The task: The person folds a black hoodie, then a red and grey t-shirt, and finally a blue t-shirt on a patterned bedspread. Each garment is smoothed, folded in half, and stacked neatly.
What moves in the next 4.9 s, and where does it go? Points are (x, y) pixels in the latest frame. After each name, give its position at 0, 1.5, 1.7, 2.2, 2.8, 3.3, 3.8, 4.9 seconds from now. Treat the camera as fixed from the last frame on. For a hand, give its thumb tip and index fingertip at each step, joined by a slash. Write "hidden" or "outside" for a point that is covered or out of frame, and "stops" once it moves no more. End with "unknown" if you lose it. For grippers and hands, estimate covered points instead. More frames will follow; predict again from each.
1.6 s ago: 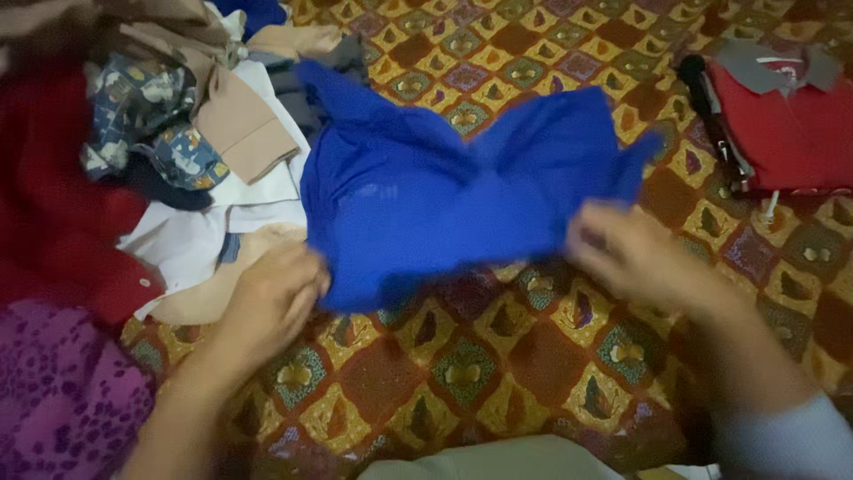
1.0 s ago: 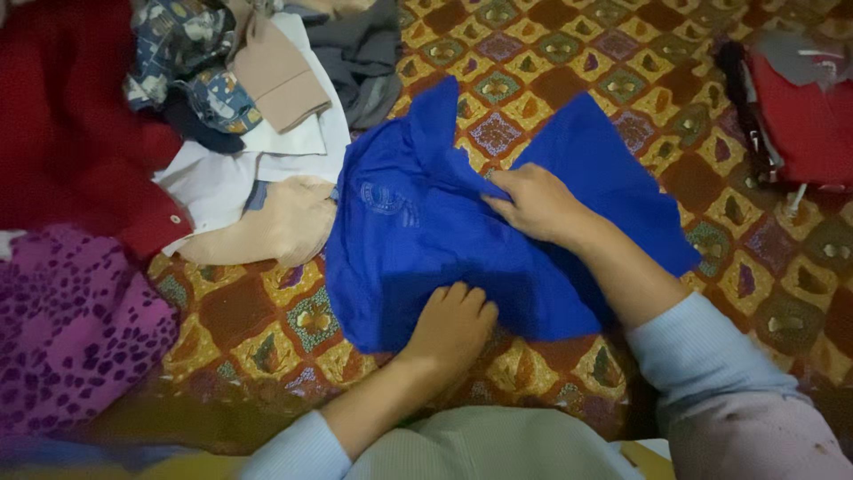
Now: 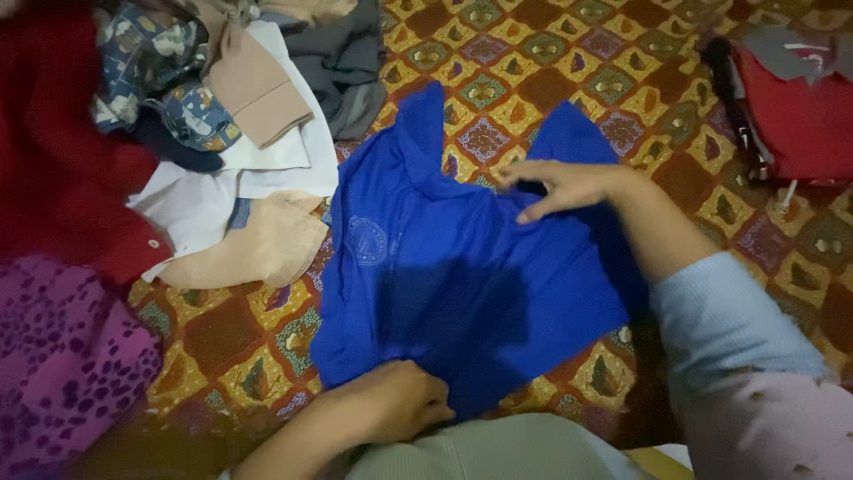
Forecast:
blue t-shirt with red logo: (467, 273) outside (487, 165) (488, 253) (480, 227) (478, 209) (482, 220) (481, 244)
left hand: (449, 417)/(429, 417) outside (308, 225)/(329, 205) (377, 175)/(338, 173) (301, 162)/(287, 157) (337, 170)/(311, 143) (394, 317)/(406, 304) (311, 263)/(305, 256)

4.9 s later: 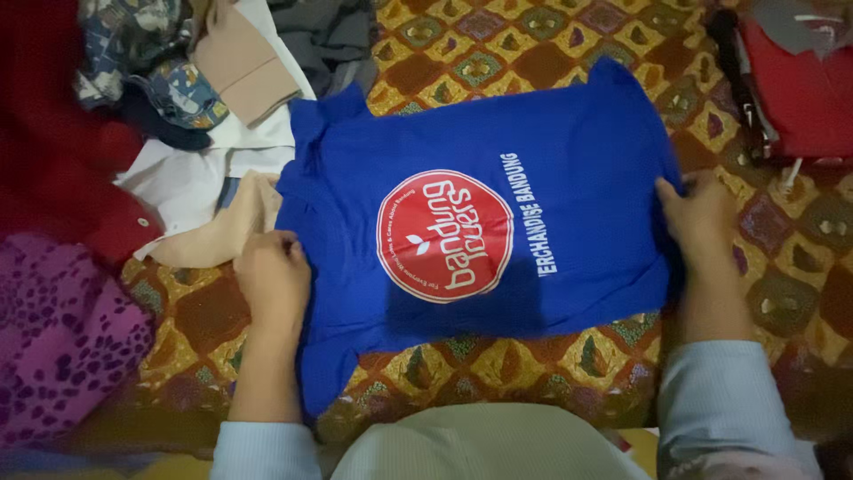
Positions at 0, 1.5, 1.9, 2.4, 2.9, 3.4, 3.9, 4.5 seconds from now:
blue t-shirt with red logo: (473, 220) (461, 220) (467, 232) (471, 241) (471, 274) (469, 270) (484, 263) (484, 263)
bunch of white and beige clothes: (227, 147) (227, 147) (227, 147) (227, 147) (227, 147) (227, 147) (223, 149) (226, 47)
left hand: (299, 241)/(292, 234) (344, 251)/(314, 226) (382, 382)/(382, 353) (289, 407)/(303, 375) outside/(278, 451) (235, 313)/(224, 273) (231, 178)/(223, 154) (250, 51)/(241, 21)
right hand: (665, 181)/(688, 181) (643, 189)/(668, 168) (586, 344)/(586, 315) (696, 336)/(689, 325) (734, 394)/(721, 386) (675, 353)/(671, 315) (543, 311)/(544, 283) (561, 310)/(563, 285)

